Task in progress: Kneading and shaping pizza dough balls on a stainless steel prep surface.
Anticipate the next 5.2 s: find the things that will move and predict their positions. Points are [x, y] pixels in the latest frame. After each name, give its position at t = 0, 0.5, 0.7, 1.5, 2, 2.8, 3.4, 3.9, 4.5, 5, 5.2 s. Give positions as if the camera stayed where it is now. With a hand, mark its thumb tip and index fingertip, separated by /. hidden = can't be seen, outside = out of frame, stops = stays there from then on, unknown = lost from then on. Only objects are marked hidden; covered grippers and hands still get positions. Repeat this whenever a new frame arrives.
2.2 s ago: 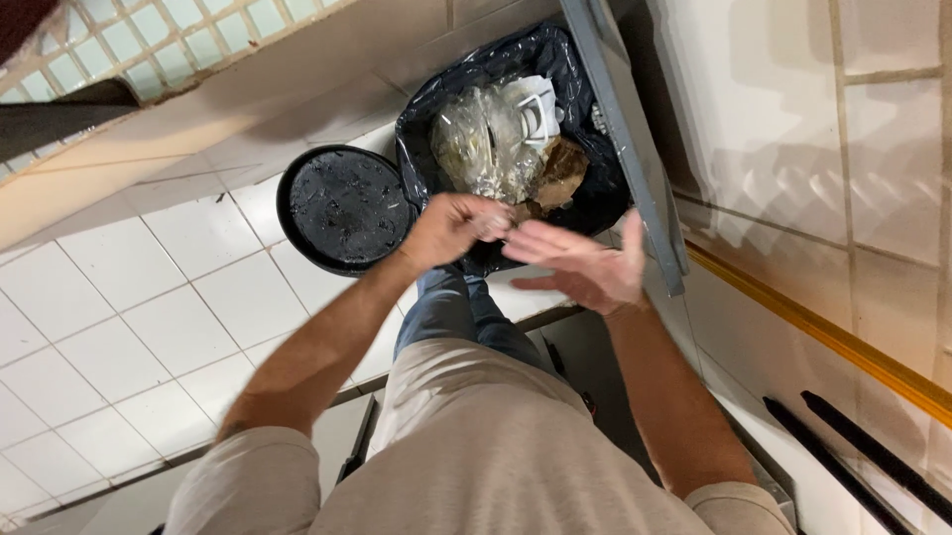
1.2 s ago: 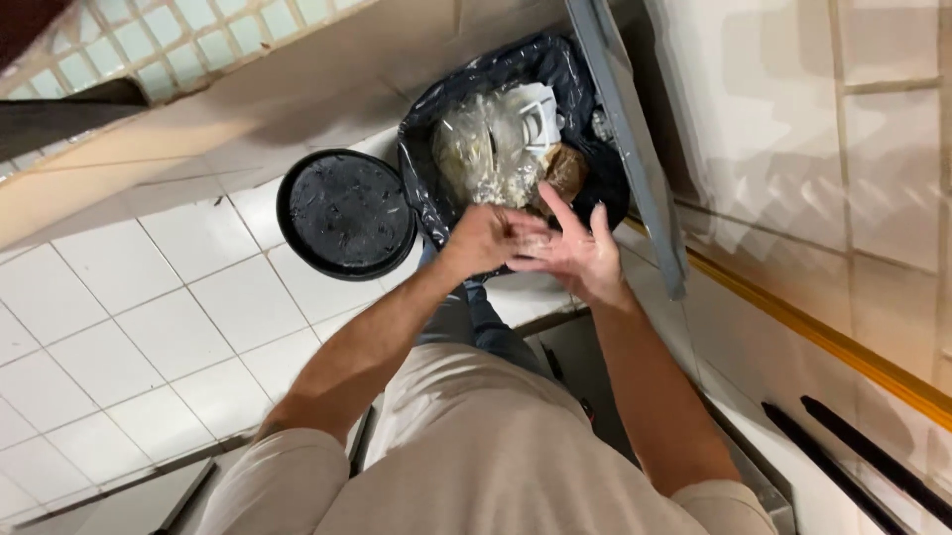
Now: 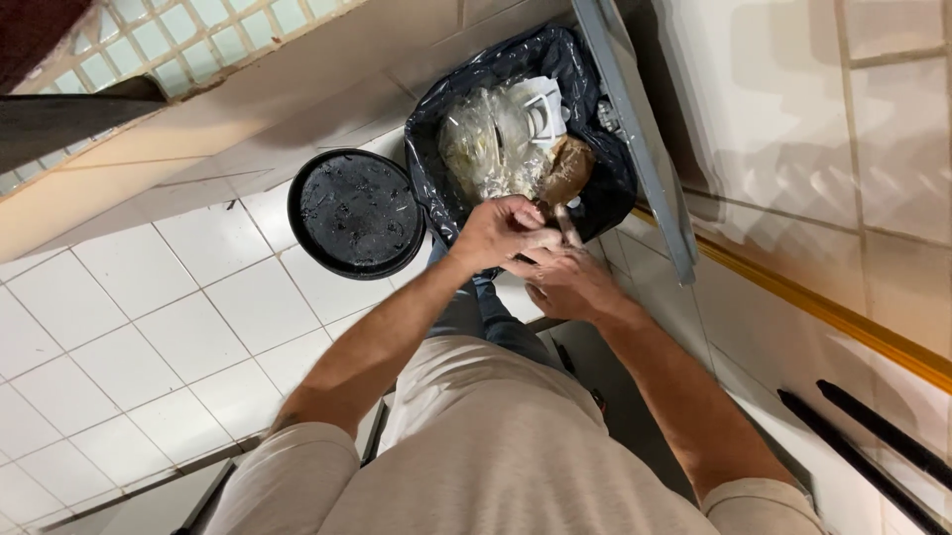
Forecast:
left hand: [547, 242]/[544, 225] [548, 267]/[535, 258] [564, 253]/[560, 238] [555, 262]/[554, 250] [576, 272]/[577, 256] [518, 178]/[551, 149] [515, 201]/[539, 164] [527, 267]/[544, 176] [534, 248]/[535, 184] [534, 241]/[550, 191] [527, 249]/[539, 202]
right hand: [536, 286]/[506, 262] [536, 300]/[512, 287] [536, 309]/[512, 298] [685, 270]/[624, 167] [714, 260]/[645, 160] [560, 227]/[560, 195] [545, 193]/[558, 160] [565, 196]/[538, 186] [532, 211]/[532, 185] [531, 209]/[529, 189] [531, 186]/[527, 188]

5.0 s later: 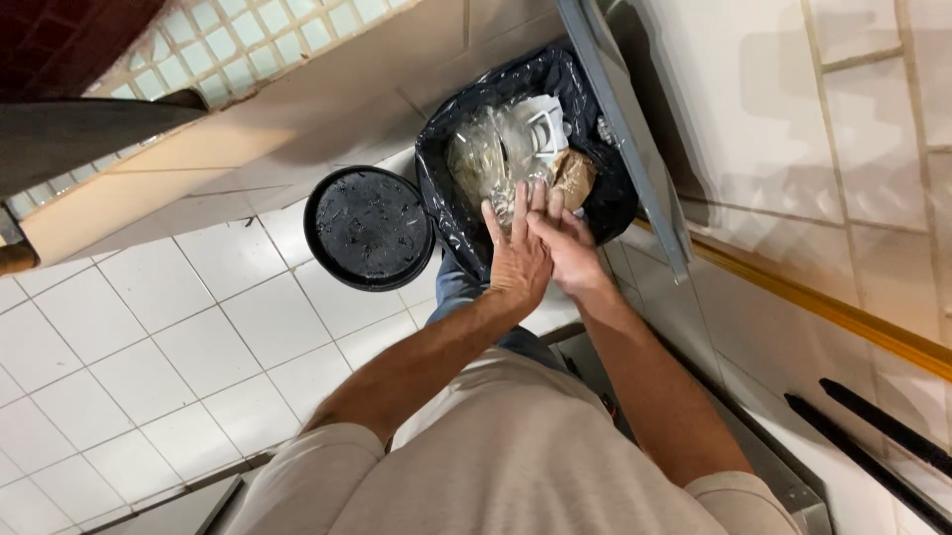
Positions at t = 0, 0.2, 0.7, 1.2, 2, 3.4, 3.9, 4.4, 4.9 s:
left hand: [541, 246]/[554, 198] [534, 253]/[544, 208] [541, 263]/[547, 217] [547, 258]/[560, 218] [525, 324]/[576, 291] [490, 197]/[569, 199] [492, 180]/[561, 189] [538, 197]/[565, 177] [524, 166]/[565, 168]
right hand: [537, 215]/[535, 197] [537, 195]/[533, 197] [547, 177]/[538, 197] [568, 178]/[551, 195] [563, 267]/[541, 241] [543, 256]/[532, 233] [562, 255]/[562, 246] [549, 215]/[557, 178] [546, 228]/[548, 206]

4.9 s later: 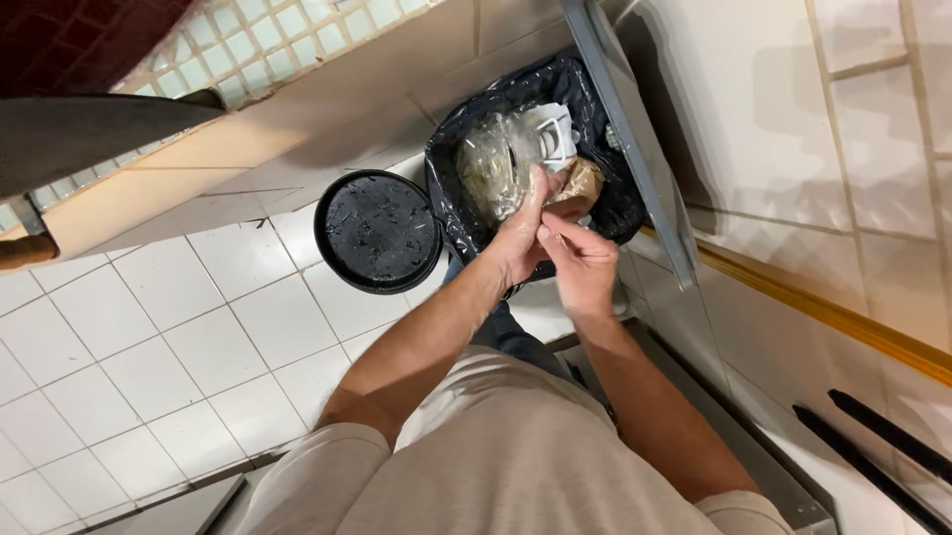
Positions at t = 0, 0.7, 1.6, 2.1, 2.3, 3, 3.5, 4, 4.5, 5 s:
left hand: [523, 167]/[565, 170] [558, 256]/[574, 219] [565, 276]/[573, 247] [565, 274]/[561, 268] [570, 264]/[578, 247] [582, 209]/[579, 186] [552, 193]/[522, 154] [555, 255]/[571, 191] [553, 265]/[542, 239] [588, 213]/[567, 177]
right hand: [545, 229]/[547, 208] [577, 193]/[543, 196] [555, 271]/[534, 255] [549, 277]/[535, 248] [554, 251]/[551, 235] [557, 229]/[551, 198] [547, 198]/[540, 175] [598, 163]/[538, 172] [566, 200]/[538, 240] [587, 192]/[569, 161]

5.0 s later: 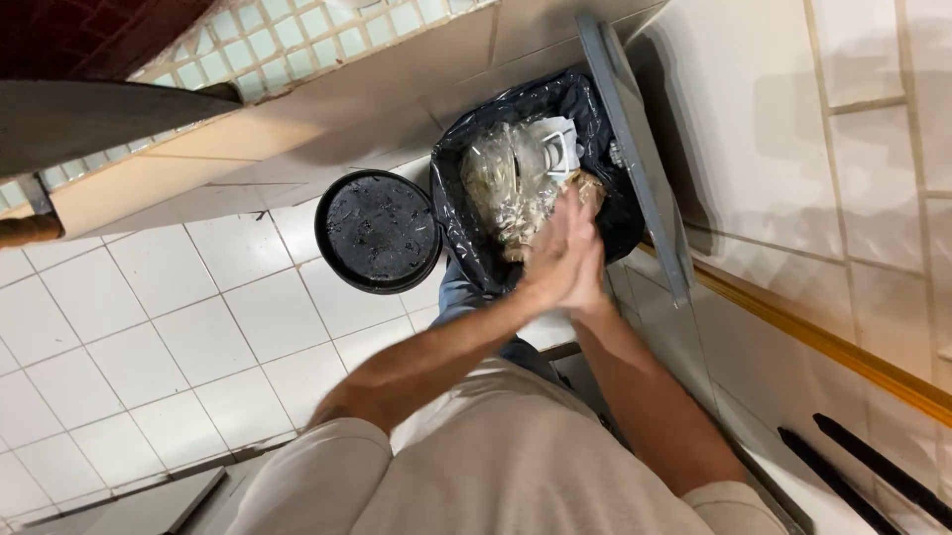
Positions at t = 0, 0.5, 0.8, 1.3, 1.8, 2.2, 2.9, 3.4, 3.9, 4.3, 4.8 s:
left hand: [593, 237]/[573, 200] [547, 178]/[545, 171] [534, 230]/[560, 226] [551, 214]/[583, 225] [587, 274]/[598, 248] [582, 260]/[599, 244] [612, 264]/[618, 242] [565, 219]/[571, 200] [557, 242]/[552, 247] [542, 263]/[592, 237] [507, 325]/[545, 320]
right hand: [592, 216]/[576, 185] [588, 228]/[532, 213] [649, 217]/[582, 172] [668, 223]/[616, 152] [717, 207]/[662, 122] [728, 216]/[681, 123] [754, 218]/[701, 117] [627, 184]/[596, 139] [572, 217]/[540, 224] [601, 202]/[576, 191] [550, 258]/[544, 230]

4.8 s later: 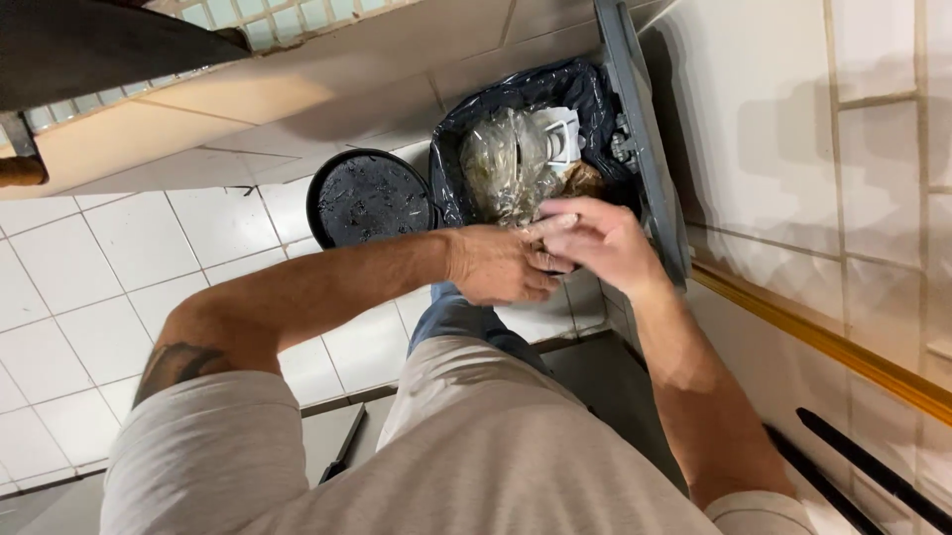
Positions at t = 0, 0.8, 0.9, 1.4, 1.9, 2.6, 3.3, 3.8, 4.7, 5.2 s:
left hand: [503, 301]/[541, 299] [498, 181]/[590, 161] [489, 186]/[580, 159] [494, 184]/[585, 159] [481, 162]/[543, 140] [475, 168]/[566, 153] [564, 260]/[563, 232] [553, 264]/[557, 263] [576, 270]/[595, 249] [555, 247]/[560, 207]
right hand: [552, 234]/[546, 206] [555, 274]/[540, 247] [556, 279]/[546, 253] [557, 269]/[553, 249] [559, 235]/[577, 184] [544, 258]/[526, 234] [558, 225]/[576, 227] [549, 252]/[577, 226] [540, 252]/[542, 207] [557, 256]/[566, 183]

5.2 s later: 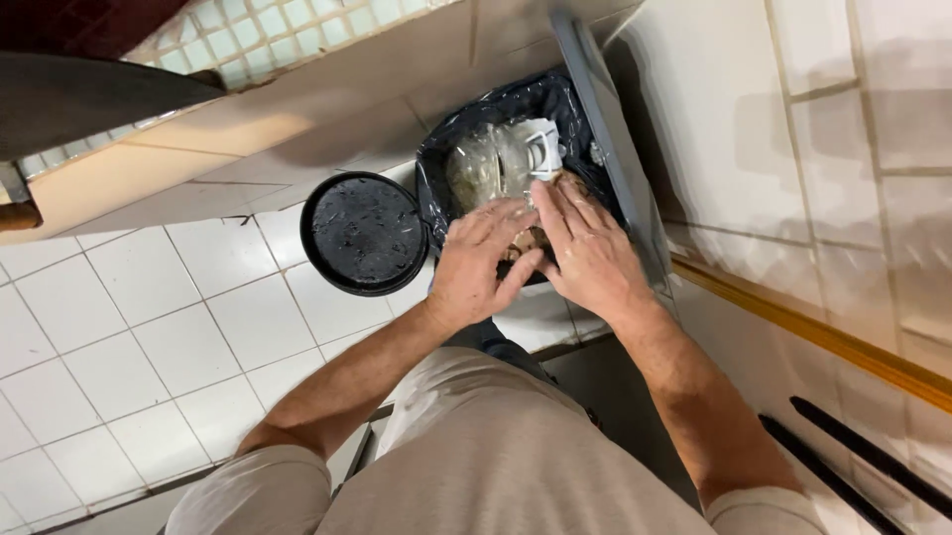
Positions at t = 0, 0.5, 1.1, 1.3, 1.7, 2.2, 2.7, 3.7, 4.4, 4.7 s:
left hand: [530, 251]/[531, 212] [544, 262]/[535, 250] [535, 252]/[540, 251] [511, 217]/[535, 204] [526, 238]/[533, 233] [501, 266]/[552, 259] [507, 290]/[552, 299] [484, 288]/[495, 276] [479, 312]/[502, 311] [486, 287]/[520, 283]
right hand: [536, 260]/[537, 188] [542, 291]/[512, 283] [544, 305]/[518, 293] [546, 286]/[539, 258] [557, 223]/[552, 200] [564, 229]/[561, 199] [513, 277]/[507, 262] [510, 270]/[524, 273] [537, 264]/[519, 240] [557, 253]/[549, 234]

